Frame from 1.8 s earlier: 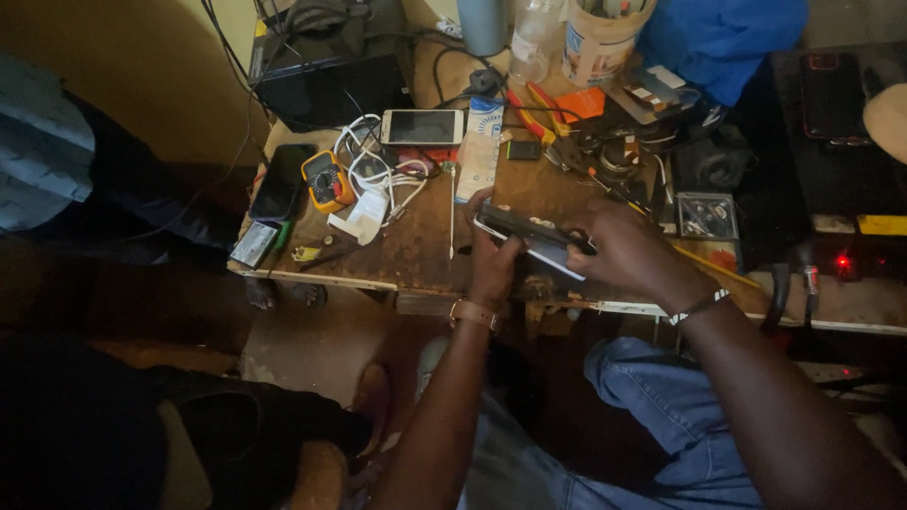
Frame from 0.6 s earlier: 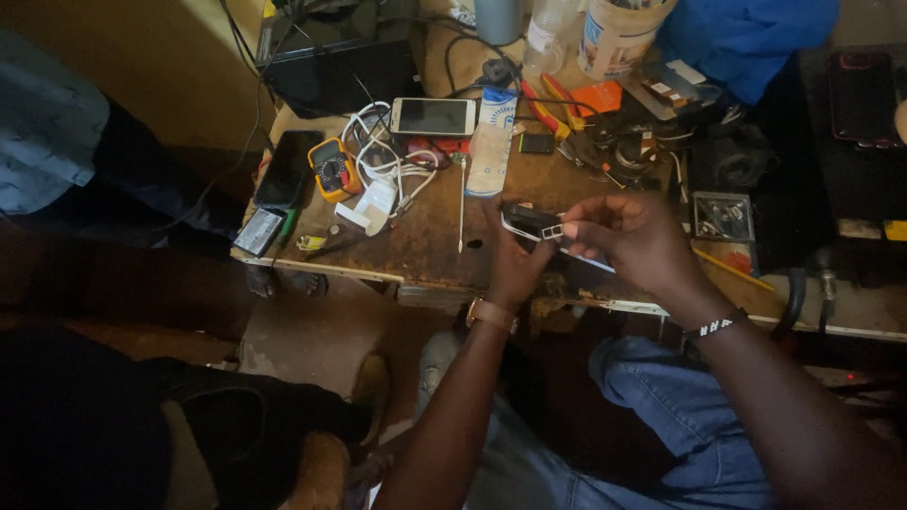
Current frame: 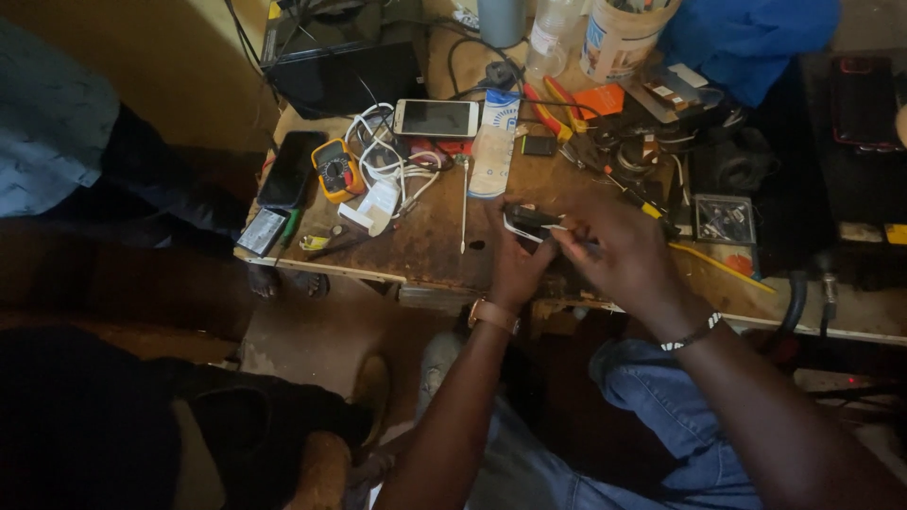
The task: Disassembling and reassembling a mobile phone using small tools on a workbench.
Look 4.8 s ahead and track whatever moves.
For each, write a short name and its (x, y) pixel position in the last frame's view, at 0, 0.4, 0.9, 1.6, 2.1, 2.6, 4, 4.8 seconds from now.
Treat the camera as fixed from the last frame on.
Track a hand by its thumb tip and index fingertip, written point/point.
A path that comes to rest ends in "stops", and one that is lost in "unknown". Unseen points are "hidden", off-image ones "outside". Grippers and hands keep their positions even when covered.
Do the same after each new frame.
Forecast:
white smartphone with dual rear cameras: (537, 227) (532, 225) (532, 225) (526, 224) (525, 223) (521, 222) (557, 233) (563, 225)
small SIM card tray: (554, 228) (550, 232) (553, 225) (533, 221) (531, 223) hidden hidden hidden
left hand: (556, 231)/(514, 192) (562, 230)/(518, 197) (559, 230)/(515, 193) (558, 231)/(519, 197) (552, 233)/(515, 195) (553, 232)/(517, 194) (544, 227)/(500, 193) (540, 214)/(503, 187)
right hand: (552, 237)/(557, 216) (549, 235)/(553, 227) (555, 238)/(552, 223) (543, 224)/(537, 223) (546, 232)/(532, 225) (524, 234)/(530, 224) (585, 280)/(587, 222) (589, 253)/(580, 219)

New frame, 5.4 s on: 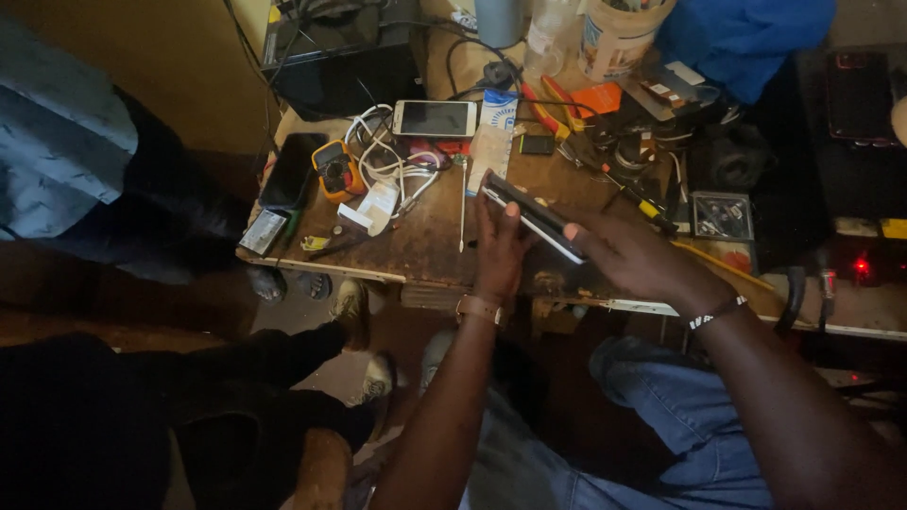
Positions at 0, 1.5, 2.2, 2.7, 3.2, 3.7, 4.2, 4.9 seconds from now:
white smartphone with dual rear cameras: (534, 218) (533, 213) (537, 216) (537, 216) (527, 217) (510, 216) (507, 219) (524, 212)
left hand: (510, 199)/(479, 174) (501, 203)/(471, 174) (507, 206)/(478, 173) (514, 212)/(483, 172) (501, 207)/(474, 175) (471, 205)/(475, 188) stops
right hand: (566, 229)/(551, 219) (548, 225)/(542, 208) (551, 260)/(544, 213) (550, 269)/(550, 217) (555, 259)/(545, 216) (541, 248)/(530, 217) (540, 247)/(532, 221) (564, 221)/(568, 191)

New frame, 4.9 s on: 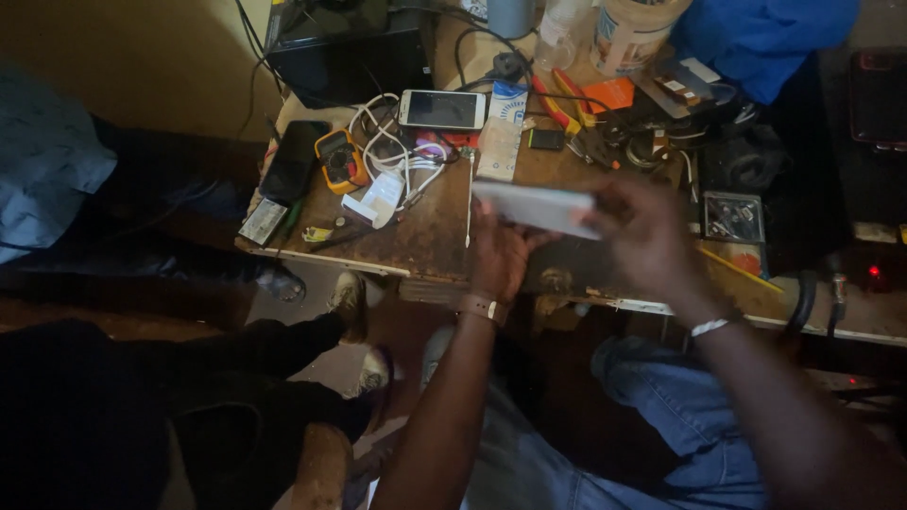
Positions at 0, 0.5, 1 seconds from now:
left hand: (485, 203)/(493, 182) (510, 197)/(515, 187) (503, 203)/(505, 188)
right hand: (576, 218)/(582, 188) (576, 231)/(573, 222) (548, 247)/(558, 206)

